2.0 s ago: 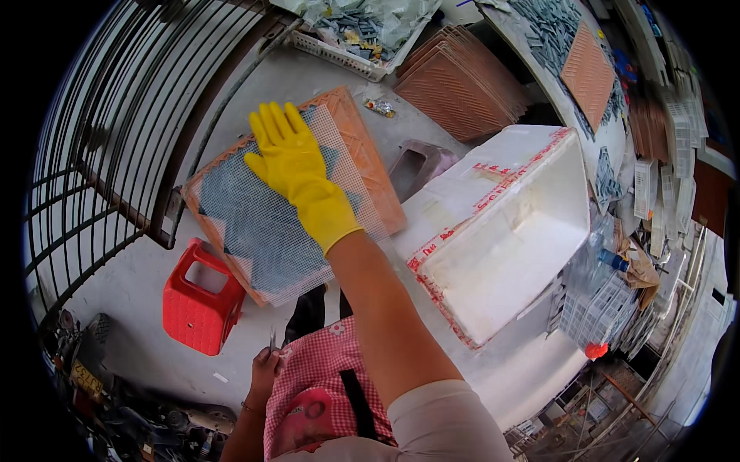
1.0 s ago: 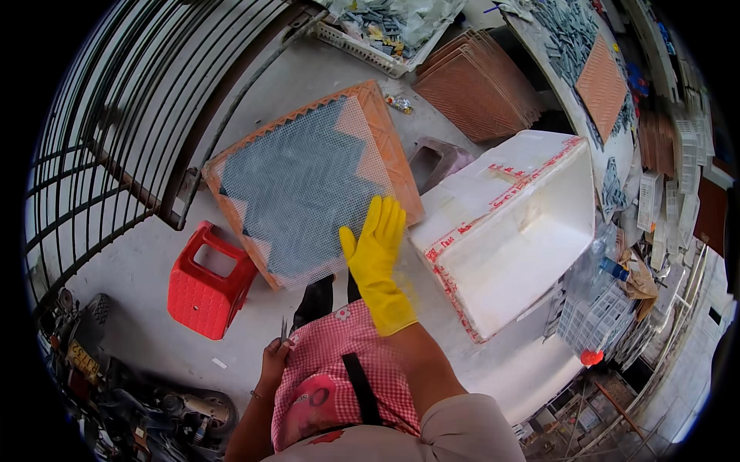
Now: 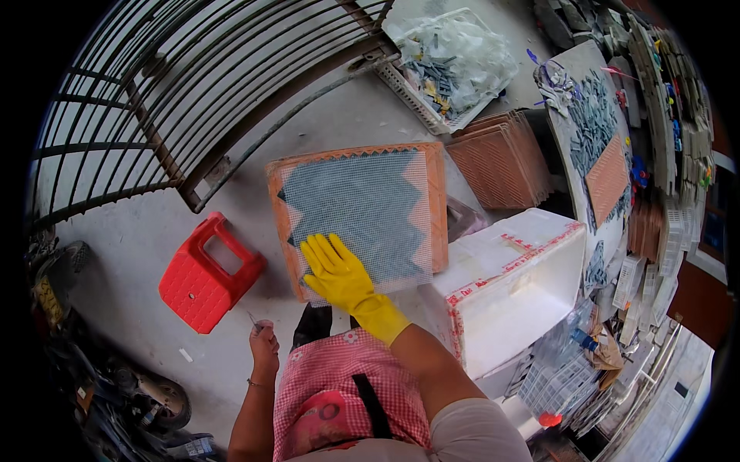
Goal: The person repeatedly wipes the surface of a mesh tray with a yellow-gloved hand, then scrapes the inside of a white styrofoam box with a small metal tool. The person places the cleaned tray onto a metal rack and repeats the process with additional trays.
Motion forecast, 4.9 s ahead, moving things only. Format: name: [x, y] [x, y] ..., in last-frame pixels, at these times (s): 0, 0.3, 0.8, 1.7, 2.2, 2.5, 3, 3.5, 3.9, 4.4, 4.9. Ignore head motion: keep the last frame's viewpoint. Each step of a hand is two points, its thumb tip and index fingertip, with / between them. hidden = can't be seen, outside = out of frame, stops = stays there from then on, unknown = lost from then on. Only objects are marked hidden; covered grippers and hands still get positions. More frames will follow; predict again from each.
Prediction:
orange tile tray covered with mesh: [358, 218] [358, 218] [359, 218] [385, 235] [411, 366] hidden hidden hidden hidden hidden hidden
small metal tool: [254, 323] [250, 304] [268, 262] hidden hidden hidden hidden hidden hidden hidden hidden
white styrofoam box: [505, 289] [505, 289] [505, 289] [523, 292] [519, 291] [532, 283] [541, 283] [554, 283] [561, 298] [549, 290] [537, 296]
left hand: [271, 325]/[271, 326] [263, 297]/[270, 296] [277, 256]/[278, 253] [314, 268]/[317, 269] [302, 407]/[291, 405] outside unknown
right hand: [306, 277]/[305, 245] [337, 168]/[354, 134] [338, 327]/[331, 300] [504, 340]/[499, 320] [585, 323]/[583, 303] [582, 320]/[581, 300] [585, 354]/[588, 333] [580, 392]/[582, 371] [566, 420]/[573, 399] [533, 419]/[549, 408] [511, 423]/[539, 410]

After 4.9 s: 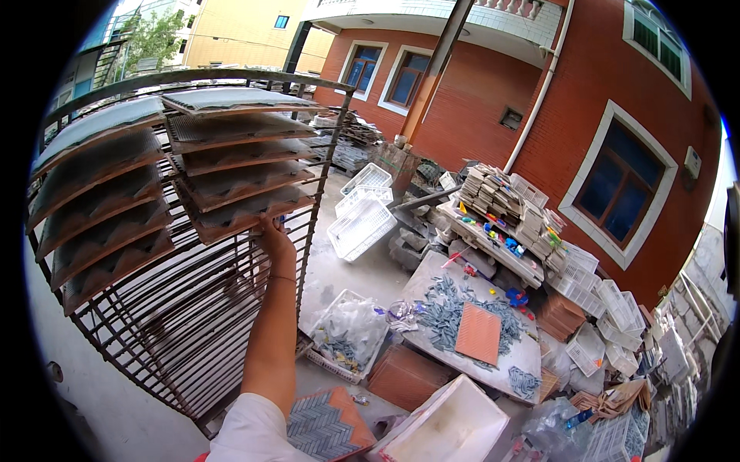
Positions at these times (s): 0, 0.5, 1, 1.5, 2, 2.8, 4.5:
small metal tool: hidden hidden [235, 457] outside outside [414, 452] [425, 453]
white styrofoam box: [445, 429] [441, 437] [441, 442] [439, 439] [434, 441] [422, 449] [427, 449]
left hand: [262, 213]/[263, 212] [253, 201]/[253, 199] [243, 461]/outside outside outside [413, 454]/[409, 459] [424, 454]/[420, 459]
right hand: outside outside outside outside outside outside [468, 441]/[462, 440]

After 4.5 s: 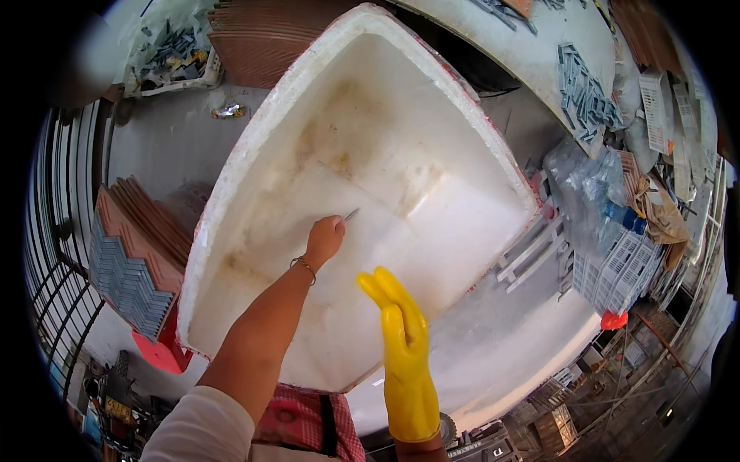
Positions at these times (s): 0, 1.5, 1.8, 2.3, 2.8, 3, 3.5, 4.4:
small metal tool: [348, 217] [285, 367] [236, 372] [221, 377] [205, 373] [203, 372] [180, 373] [146, 360]
white styrofoam box: [353, 208] [359, 208] [363, 207] [385, 223] [327, 230] [327, 229] [317, 233] [317, 233]
white mesh sheet: hidden hidden hidden hidden hidden hidden [291, 312] [195, 433]
left hand: [344, 222]/[339, 232] [279, 375]/[277, 374] [231, 383]/[233, 384] [220, 387]/[222, 387] [210, 379]/[216, 383] [205, 375]/[212, 379] [183, 375]/[192, 379] [146, 365]/[155, 364]
right hand: [393, 305]/[384, 277] [329, 187]/[338, 177] [345, 170]/[353, 158] [376, 247]/[377, 235] [232, 301]/[228, 285] [237, 314]/[233, 303] [361, 335]/[361, 303] outside

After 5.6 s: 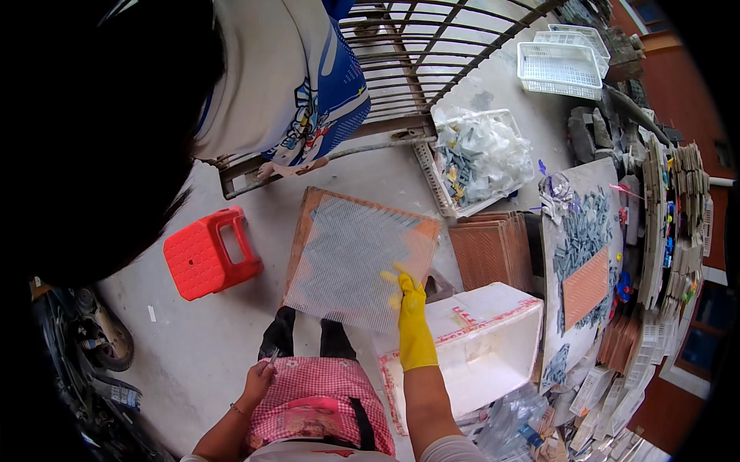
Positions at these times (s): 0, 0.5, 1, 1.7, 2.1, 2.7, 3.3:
right hand: [405, 276]/[397, 267] [404, 273]/[396, 265] [403, 272]/[394, 265] [410, 275]/[402, 272] [410, 272]/[403, 269] [416, 270]/[411, 273] [381, 248]/[406, 230]

